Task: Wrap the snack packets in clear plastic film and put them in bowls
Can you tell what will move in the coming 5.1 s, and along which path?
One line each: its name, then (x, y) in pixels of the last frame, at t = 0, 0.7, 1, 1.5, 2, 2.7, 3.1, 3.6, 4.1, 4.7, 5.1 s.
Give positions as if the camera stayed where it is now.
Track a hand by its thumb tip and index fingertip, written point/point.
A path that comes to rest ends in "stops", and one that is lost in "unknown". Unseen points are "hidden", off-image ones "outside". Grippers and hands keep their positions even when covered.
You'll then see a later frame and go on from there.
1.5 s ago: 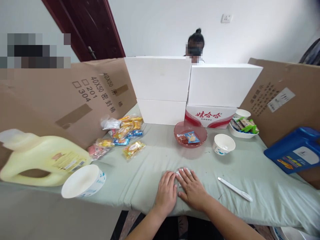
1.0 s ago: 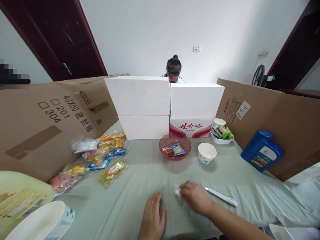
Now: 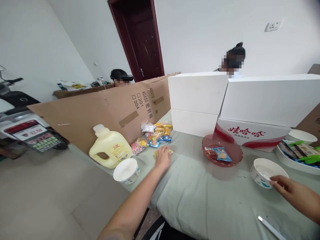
white utility knife: (273, 229) (273, 229) (239, 210) (281, 237) outside stops
yellow snack packet: (165, 153) (215, 206) (217, 208) (215, 206) (215, 205) (213, 204) (212, 201) (213, 200) (202, 168) (219, 146) (219, 146)
clear plastic film sheet: (165, 153) (219, 201) (218, 206) (208, 199) (215, 208) (211, 214) (216, 219) (217, 218) (204, 206) (203, 210) (197, 200)
left hand: (171, 157)/(172, 152) (225, 239)/(229, 220) (206, 210)/(207, 198) (191, 193)/(188, 181) (206, 196)/(208, 202) (208, 222)/(214, 220) (211, 221)/(213, 215) (214, 217)/(221, 212) (203, 175)/(204, 166) (224, 170)/(227, 167) (186, 172)/(187, 164)

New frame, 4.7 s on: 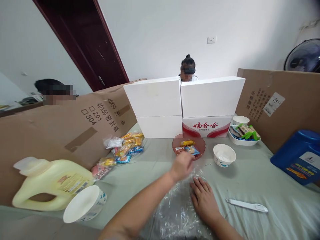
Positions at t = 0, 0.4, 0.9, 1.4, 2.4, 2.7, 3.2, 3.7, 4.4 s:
clear plastic film sheet: (179, 210) (173, 203) (181, 209) (187, 204) (186, 198) (186, 197) (185, 196) (186, 197) (189, 209)
left hand: (191, 165)/(193, 161) (161, 178)/(160, 170) outside/(166, 239) (163, 195)/(164, 196) (163, 189)/(161, 180) (163, 189)/(161, 181) (186, 197)/(190, 192) (190, 204)/(184, 181) (162, 229)/(168, 222)
right hand: (194, 195)/(190, 184) (190, 195)/(191, 181) outside/(200, 231) (214, 211)/(211, 205) (208, 185)/(209, 181) (208, 183)/(208, 183) (207, 180)/(208, 182) (193, 198)/(191, 182) outside/(211, 222)

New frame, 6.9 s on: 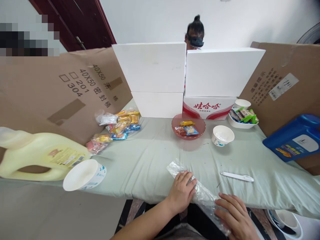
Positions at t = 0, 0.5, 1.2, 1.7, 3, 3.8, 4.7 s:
clear plastic film sheet: (199, 192) (187, 182) (184, 180) (185, 179) (187, 174) (181, 164) (179, 172)
left hand: (194, 190)/(197, 182) (185, 192)/(190, 193) (181, 193)/(187, 193) (181, 181)/(186, 179) (182, 178)/(187, 164) (181, 174)/(183, 171) (172, 169)/(176, 165)
right hand: (224, 216)/(215, 213) (187, 169)/(185, 171) (186, 166)/(185, 157) (188, 165)/(185, 159) (189, 187)/(185, 191) (183, 164)/(182, 164) (179, 186)/(177, 167)

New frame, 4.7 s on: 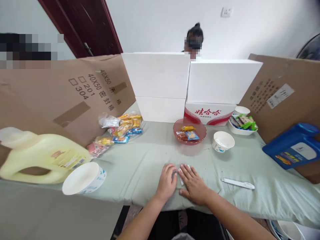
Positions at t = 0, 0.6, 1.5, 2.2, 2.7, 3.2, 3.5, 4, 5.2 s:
white utility knife: (238, 183) (238, 183) (238, 183) (238, 183) (238, 183) (209, 181) (199, 187) (244, 193) (244, 193)
clear plastic film sheet: (180, 177) (222, 138) (224, 141) stops
dark blue snack packet: (135, 131) (135, 131) (136, 130) (160, 148) (193, 177) (191, 183) (190, 183) (191, 185) (192, 187)
clear plastic film sheet: (135, 131) (135, 131) (136, 131) (161, 150) (194, 175) (192, 183) (190, 183) (191, 185) (181, 180)
left hand: (174, 173)/(177, 170) (177, 174)/(180, 173) (141, 134)/(140, 127) (160, 147)/(157, 142) (185, 179)/(190, 173) (184, 192)/(188, 191) (184, 191)/(185, 191) (178, 179)/(177, 181) (185, 199)/(188, 201)
right hand: (180, 192)/(178, 171) (226, 139)/(223, 136) unknown

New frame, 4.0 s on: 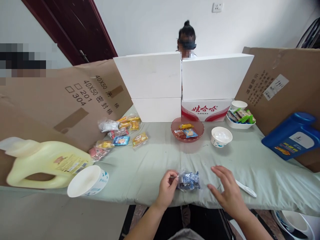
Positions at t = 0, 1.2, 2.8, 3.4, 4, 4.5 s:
dark blue snack packet: (189, 181) (190, 183) hidden (190, 134) stops
clear plastic film sheet: (189, 181) (179, 176) (191, 180) (189, 184) (188, 180) (185, 176)
left hand: (177, 176)/(177, 178) (185, 195)/(188, 197) (187, 191)/(190, 189) (186, 199)/(187, 180) (162, 186)/(159, 184) (163, 170)/(160, 162)
right hand: (210, 183)/(210, 169) (202, 175)/(196, 172) unknown

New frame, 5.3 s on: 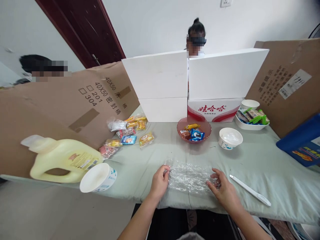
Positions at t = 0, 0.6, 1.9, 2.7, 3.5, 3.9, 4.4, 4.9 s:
clear plastic film sheet: (190, 177) (190, 177) (190, 183) (192, 187) (192, 179) (189, 178) (185, 180) (186, 181)
left hand: (167, 173)/(170, 171) (165, 176)/(169, 165) (200, 202)/(197, 173) (162, 194)/(168, 195) (170, 171)/(170, 173) (172, 172)/(172, 165) (178, 185)/(179, 173) (166, 179)/(169, 179)
right hand: (210, 181)/(212, 171) (215, 179)/(212, 169) (195, 189)/(194, 172) (220, 205)/(213, 203) (216, 177)/(217, 181) (204, 183)/(203, 174) (194, 192)/(192, 174) (204, 187)/(202, 176)

